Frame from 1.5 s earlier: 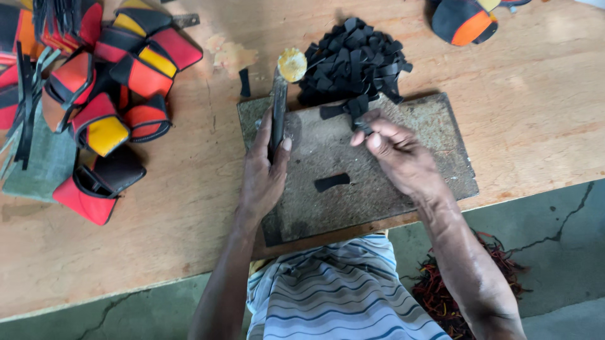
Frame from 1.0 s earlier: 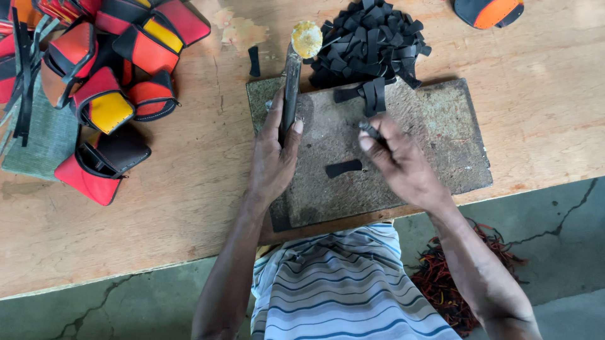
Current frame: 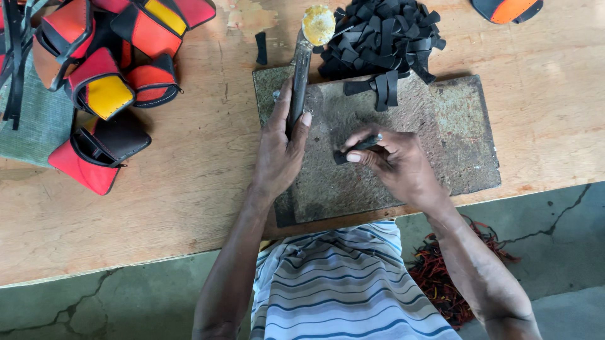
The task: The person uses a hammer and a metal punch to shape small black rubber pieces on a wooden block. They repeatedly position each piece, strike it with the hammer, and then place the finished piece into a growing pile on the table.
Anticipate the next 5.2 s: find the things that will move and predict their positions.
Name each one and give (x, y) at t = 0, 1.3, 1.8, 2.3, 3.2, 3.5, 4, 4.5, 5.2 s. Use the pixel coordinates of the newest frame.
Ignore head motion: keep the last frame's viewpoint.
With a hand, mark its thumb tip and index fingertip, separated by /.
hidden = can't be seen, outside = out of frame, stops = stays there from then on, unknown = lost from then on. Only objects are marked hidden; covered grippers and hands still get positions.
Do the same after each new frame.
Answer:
metal hammer with dark handle: (301, 71) (296, 73) (297, 73) (297, 74) (294, 75) (290, 76) (327, 122) (326, 124) (300, 136)
slim metal punch: (364, 144) (355, 143) (350, 145) (357, 146) (351, 152) (347, 153) (351, 149) (353, 151) (346, 153)
left hand: (310, 113)/(289, 73) (305, 115)/(285, 78) (306, 114)/(286, 77) (305, 116)/(284, 79) (292, 113)/(286, 84) (293, 116)/(298, 107) (297, 162)/(309, 106) (275, 150)/(310, 105) (236, 162)/(277, 122)
right hand: (350, 158)/(349, 147) (354, 157)/(340, 150) (351, 155)/(339, 146) (360, 152)/(341, 150) (352, 159)/(336, 154) (354, 150)/(337, 154) (347, 158)/(339, 149) (350, 159)/(345, 145) (348, 162)/(337, 154)

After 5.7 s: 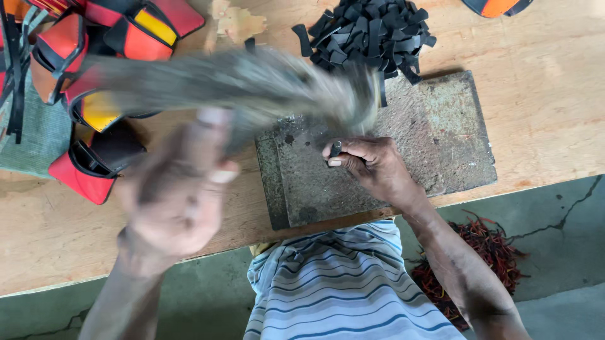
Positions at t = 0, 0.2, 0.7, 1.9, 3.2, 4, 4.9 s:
metal hammer with dark handle: (241, 118) (249, 94) (226, 84) (270, 118) stops
slim metal punch: (336, 148) (335, 145) (334, 142) (342, 122) (357, 102) (343, 139) (335, 141)
small black bow-shaped rubber piece: (338, 161) (338, 161) (338, 161) (334, 146) (331, 158) stops
left hand: (241, 171)/(236, 131) (241, 172)/(261, 141) (253, 119)/(241, 94) (289, 137)/(284, 135) (286, 142)/(280, 131) stops
right hand: (337, 160)/(325, 152) (337, 157)/(327, 148) (328, 158)/(325, 148) (347, 129)/(344, 129) (363, 123)/(359, 113) (332, 154)/(333, 140) (327, 156)/(324, 146)

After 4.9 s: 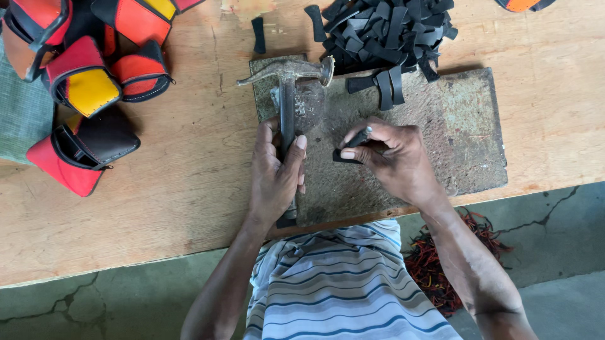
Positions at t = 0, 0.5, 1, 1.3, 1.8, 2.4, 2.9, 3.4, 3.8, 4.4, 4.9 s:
metal hammer with dark handle: (287, 114) (280, 108) (324, 152) (304, 70) (309, 139) (277, 73) (323, 94) (319, 105) stops
slim metal punch: (357, 139) (351, 140) (351, 143) (351, 144) (352, 139) (353, 133) (364, 128) (371, 128) (370, 123) (367, 115) (367, 116)
small black bow-shaped rubber piece: (349, 157) (349, 157) (349, 157) (349, 157) (349, 157) (349, 157) (349, 157) (355, 161) (279, 46) (270, 42) (264, 40)
small black bow-shaped rubber piece: (316, 23) (316, 23) (316, 23) (316, 23) (316, 23) (316, 23) (316, 23) (316, 23) (316, 23) (316, 23) (354, 3)
left hand: (303, 138)/(294, 126) (291, 141)/(268, 96) (238, 196)/(314, 151) (289, 147)/(337, 43) (247, 169)/(319, 115) (265, 111)/(258, 56) (324, 111)/(317, 85) (347, 167)/(344, 159) (271, 49)/(272, 42) (314, 9)/(308, 11) (341, 25)/(337, 22)
right hand: (347, 154)/(346, 144) (348, 154)/(343, 142) (349, 153)/(338, 148) (352, 155)/(344, 147) (347, 152)/(339, 146) (342, 151)/(338, 142) (361, 143)/(363, 127) (372, 147)/(371, 119) (391, 117)/(392, 102) (371, 124)/(373, 111) (372, 127)/(373, 113)

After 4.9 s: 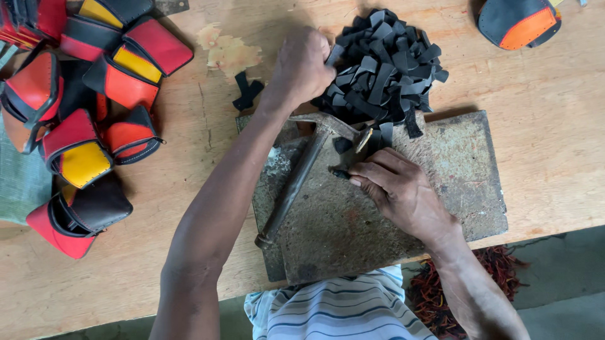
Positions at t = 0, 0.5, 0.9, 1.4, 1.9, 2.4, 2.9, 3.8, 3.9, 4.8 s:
slim metal punch: (348, 176) (348, 178) (358, 171) (375, 170) (379, 171) (339, 204) (330, 206) (324, 212) (323, 213) (320, 208)
small black bow-shaped rubber piece: (334, 56) (374, 53) (345, 215) (333, 218) (328, 214) (318, 214) stops
left hand: (324, 71)/(320, 70) (365, 60)/(367, 54) (343, 219)/(344, 214) (327, 230)/(328, 197) (323, 231)/(321, 194) (292, 245)/(262, 193) (232, 240)/(202, 191) (184, 213)/(185, 196) (187, 212)/(187, 195) (296, 193)/(274, 184)
right hand: (354, 186)/(355, 173) (350, 189)/(348, 169) (359, 180)/(356, 170) (367, 175)/(378, 156) (369, 178)/(375, 168) (332, 212)/(332, 201) (324, 212)/(323, 205) (338, 215)/(315, 213) (337, 217)/(313, 214) (327, 216)/(312, 207)

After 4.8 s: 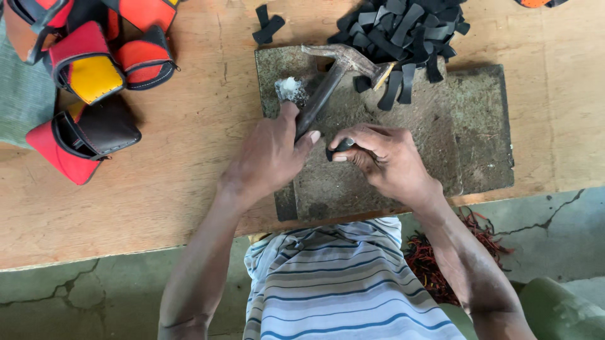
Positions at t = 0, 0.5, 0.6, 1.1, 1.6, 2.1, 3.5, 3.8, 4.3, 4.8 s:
metal hammer with dark handle: (316, 102) (301, 82) (294, 82) (252, 113) (143, 85) (278, 156) (302, 99) stops
slim metal punch: (343, 145) (344, 147) (344, 146) (342, 144) (340, 143) hidden (429, 102) (435, 109) (371, 138) (363, 141)
small black bow-shaped rubber piece: (339, 152) (339, 152) (339, 152) hidden hidden hidden (358, 145) (363, 153) (348, 151) (348, 151)
left hand: (318, 131)/(296, 121) (283, 121)/(287, 79) (262, 131)/(266, 79) (194, 187)/(195, 130) (181, 166)/(195, 118) (199, 193)/(245, 155) (354, 149)/(356, 143) (360, 152)/(365, 135) (288, 143)/(280, 117) (249, 132)/(237, 110)
right hand: (347, 156)/(335, 143) (342, 156)/(333, 146) (341, 156)/(332, 146) (347, 153)/(334, 146) (347, 149)/(331, 142) (347, 147)/(335, 140) (418, 107)/(418, 100) (421, 114)/(427, 102) (356, 151)/(356, 140) (352, 154)/(350, 146)

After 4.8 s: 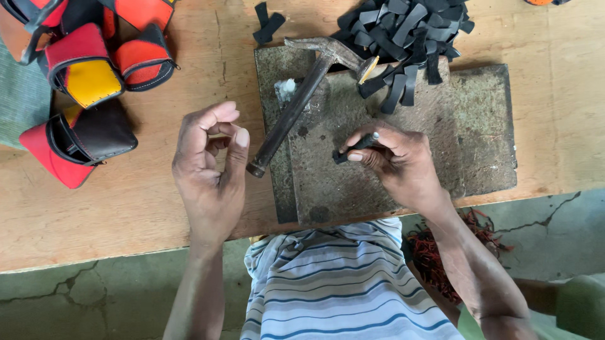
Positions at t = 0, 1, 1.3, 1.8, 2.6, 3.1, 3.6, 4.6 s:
metal hammer with dark handle: (297, 101) (272, 83) (257, 116) (289, 164) (292, 105) (312, 122) stops
slim metal punch: (362, 143) (352, 147) (348, 145) (355, 138) (365, 128) (388, 112) (405, 121) (401, 126)
small black bow-shaped rubber piece: (345, 154) (345, 154) (345, 154) (345, 154) (345, 154) (378, 153) (364, 152) outside
left hand: (246, 135)/(233, 112) (278, 118)/(267, 91) (229, 163)/(221, 113) (225, 187)/(251, 150) (283, 144)/(274, 116) (366, 158)/(354, 130) (361, 159)/(365, 146) (249, 20)/(273, 2)
right hand: (351, 155)/(349, 147) (344, 160)/(343, 149) (350, 155)/(339, 145) (352, 156)/(338, 146) (351, 144)/(350, 130) (400, 111)/(379, 107) (409, 117)/(404, 124) (389, 142)/(400, 143)

